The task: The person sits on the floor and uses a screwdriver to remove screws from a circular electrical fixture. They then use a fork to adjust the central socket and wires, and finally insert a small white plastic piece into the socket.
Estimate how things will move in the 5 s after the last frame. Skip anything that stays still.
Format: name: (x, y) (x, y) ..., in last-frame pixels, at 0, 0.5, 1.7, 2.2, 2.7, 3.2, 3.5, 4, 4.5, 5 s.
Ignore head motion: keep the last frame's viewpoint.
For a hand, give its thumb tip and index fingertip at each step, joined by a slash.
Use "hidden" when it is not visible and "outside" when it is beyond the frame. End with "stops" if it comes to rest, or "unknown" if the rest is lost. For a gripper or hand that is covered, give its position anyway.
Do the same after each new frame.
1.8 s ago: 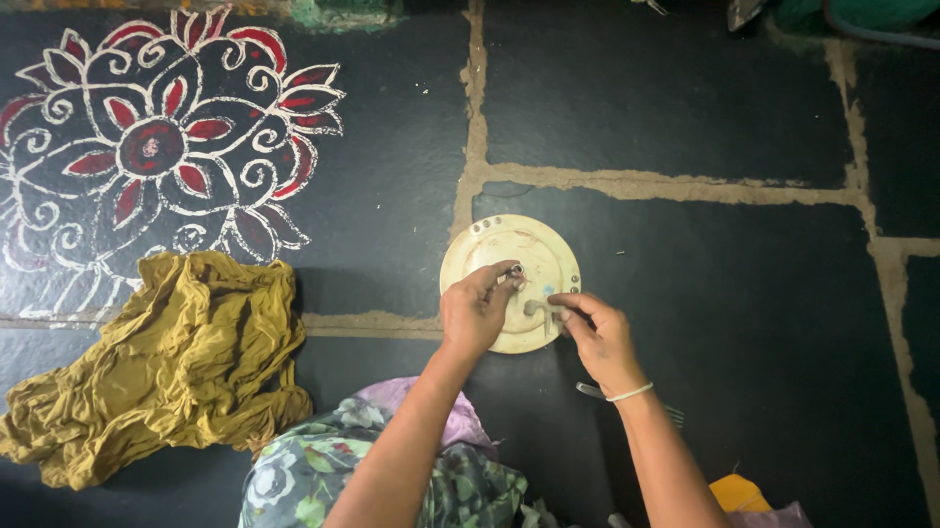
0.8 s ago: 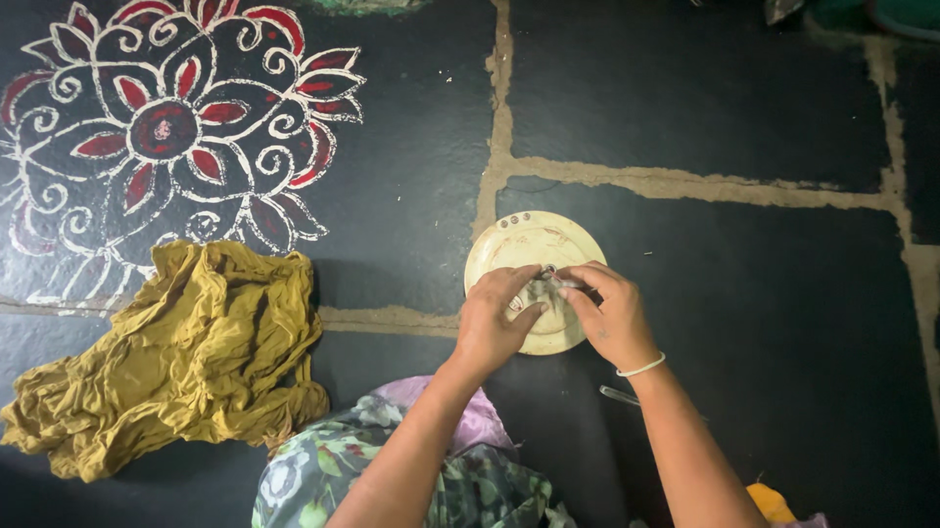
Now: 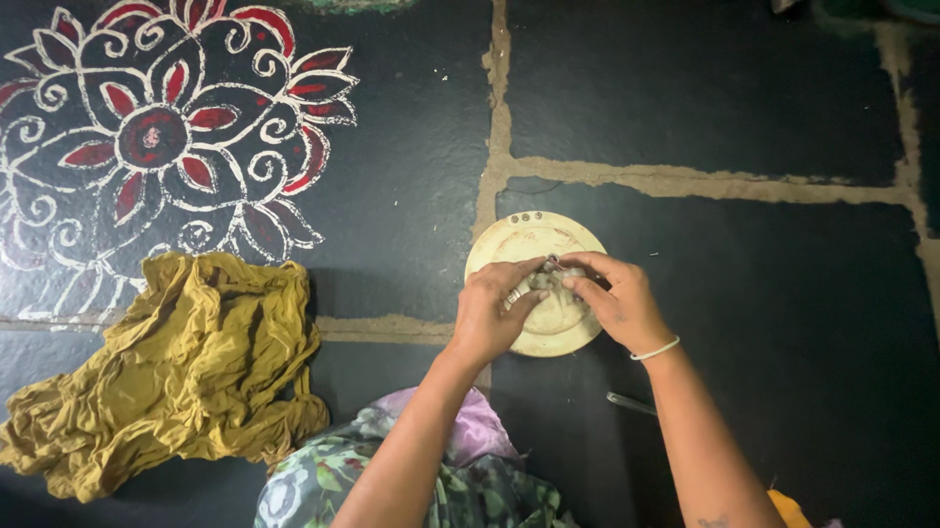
small whitish plastic clamp piece: (545, 280) (550, 284) (564, 300) (555, 304) (557, 293) (548, 285) (552, 284) (555, 289) (549, 300) (544, 301)
small metal screw: (654, 254) (654, 254) (654, 254) (654, 254) (654, 254) (654, 254) (654, 254) (654, 254) (655, 249) (617, 302)
left hand: (544, 295)/(541, 259) (540, 300)/(543, 262) (537, 293)/(535, 262) (536, 279)/(539, 262) (543, 286)/(548, 262) (543, 304)/(547, 260) (544, 305)/(545, 264) (550, 303)/(542, 271) (559, 311)/(541, 292) (563, 319)/(539, 294)
right hand: (567, 283)/(562, 262) (567, 287)/(563, 270) (582, 306)/(581, 290) (569, 311)/(568, 294) (569, 295)/(564, 280) (568, 287)/(566, 272) (569, 284)/(568, 270) (573, 288)/(568, 274) (666, 249)/(666, 237) (624, 308)/(625, 307)

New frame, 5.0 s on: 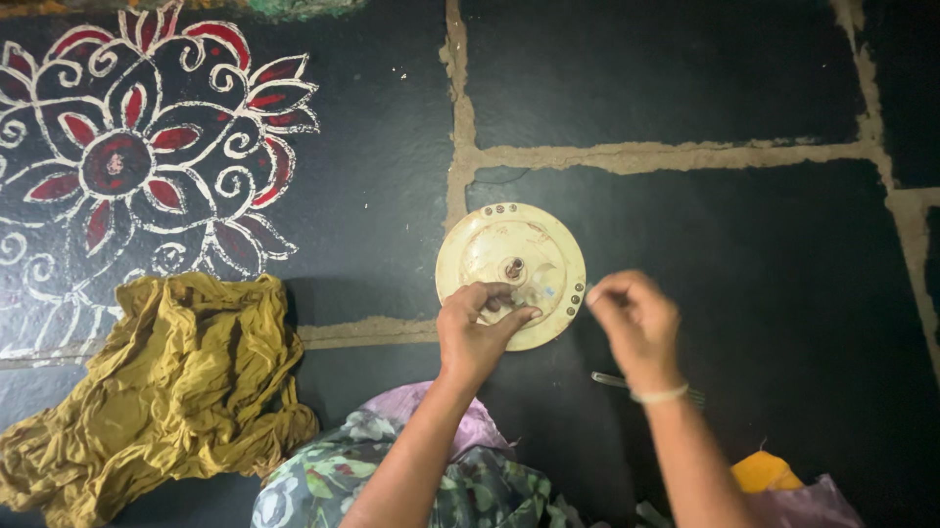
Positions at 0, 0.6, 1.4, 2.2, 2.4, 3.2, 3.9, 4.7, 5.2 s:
small whitish plastic clamp piece: (514, 298) (522, 300) (523, 298) (526, 289) (525, 288) (521, 284) stops
small metal screw: (589, 290) (548, 300) (547, 298) (547, 291) (547, 289) (544, 283) (543, 285) hidden hidden
left hand: (534, 314)/(508, 291) (530, 317)/(513, 289) (525, 313)/(513, 288) (519, 307)/(515, 285) (518, 303)/(514, 282) (508, 300)/(509, 258) (513, 308)/(509, 257) (512, 298)/(507, 254) (504, 297)/(507, 258)
right hand: (594, 296)/(596, 295) (545, 306)/(539, 303) (539, 302)/(538, 301) (533, 292)/(533, 292) stops

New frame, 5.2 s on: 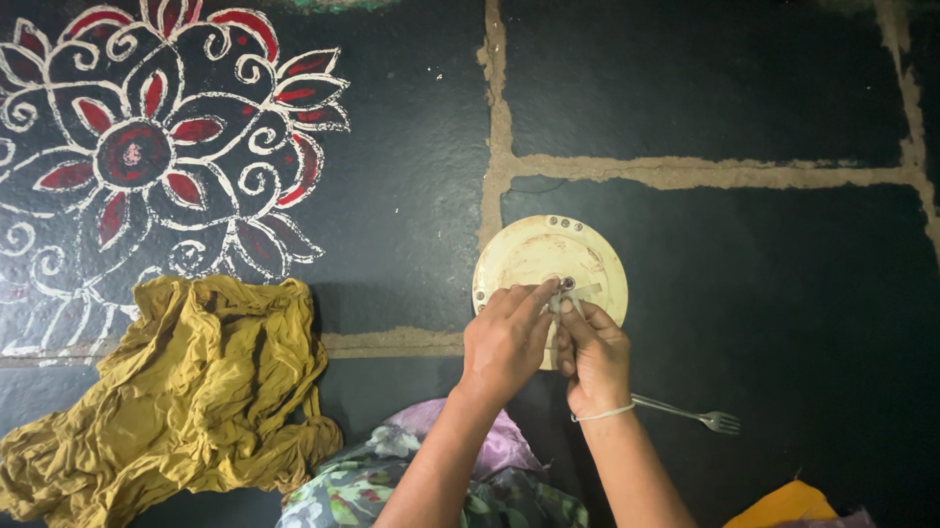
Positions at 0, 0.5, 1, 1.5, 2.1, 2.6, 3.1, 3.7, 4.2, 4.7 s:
left hand: (545, 318)/(553, 278) (547, 315)/(555, 276) (553, 315)/(552, 276) (559, 318)/(557, 282) (565, 321)/(557, 280) stops
right hand: (566, 306)/(562, 308) (565, 301)/(576, 292) (571, 303)/(586, 289) (578, 303)/(580, 280) (580, 299)/(579, 279) (581, 304)/(575, 279) (580, 306)/(575, 278) (587, 301)/(576, 275) (581, 302)/(589, 267) (594, 317)/(610, 273)

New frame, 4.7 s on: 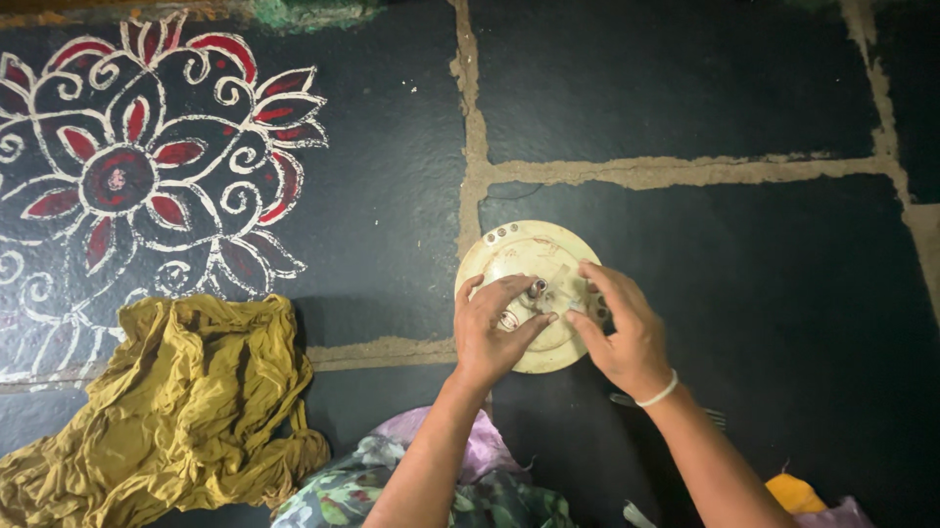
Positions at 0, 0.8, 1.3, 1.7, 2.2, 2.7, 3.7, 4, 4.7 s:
steel fork: (667, 409) (648, 370) (625, 334) (624, 334) (631, 335) (615, 346) (615, 346) (622, 337) (621, 336)
right hand: (574, 312)/(586, 268) (629, 351)/(634, 341) (602, 325)/(604, 311) (596, 318)/(603, 316) (594, 316)/(603, 318) (596, 328)/(592, 314) (591, 325)/(595, 317) (588, 321)/(590, 316) (585, 319)/(587, 313)

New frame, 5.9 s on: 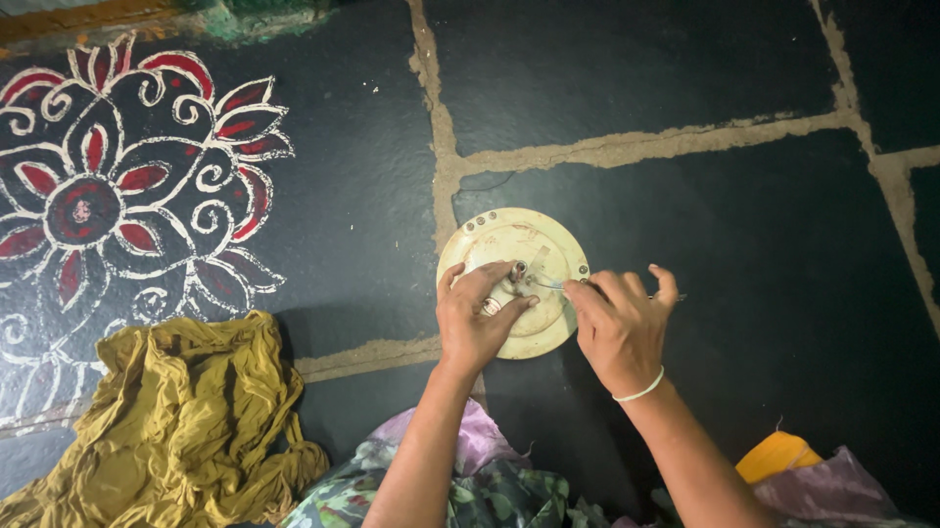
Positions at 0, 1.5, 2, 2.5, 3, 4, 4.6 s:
steel fork: (604, 292) (585, 310) (581, 319) (584, 310) (584, 307) (579, 311) (587, 304)
right hand: (575, 292)/(565, 286) (569, 307)/(572, 303) (565, 314)/(562, 299) (568, 308)/(565, 294) (560, 299)/(562, 294) (553, 303)/(556, 304) (559, 302)/(558, 291)

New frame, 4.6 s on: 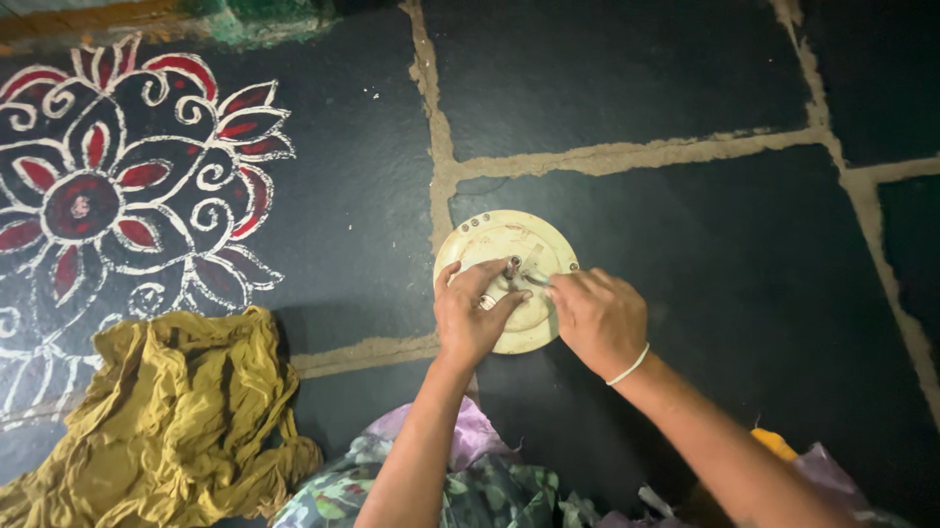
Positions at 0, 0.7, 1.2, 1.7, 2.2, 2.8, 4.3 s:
steel fork: (577, 295) (606, 309) (589, 287) (583, 285) (579, 292) (602, 308) (588, 307)
right hand: (551, 292)/(550, 282) (581, 296)/(584, 291) (566, 277)/(566, 276) (559, 278)/(561, 281) (551, 281)/(561, 278) (577, 303)/(583, 293) (563, 297)/(559, 289)

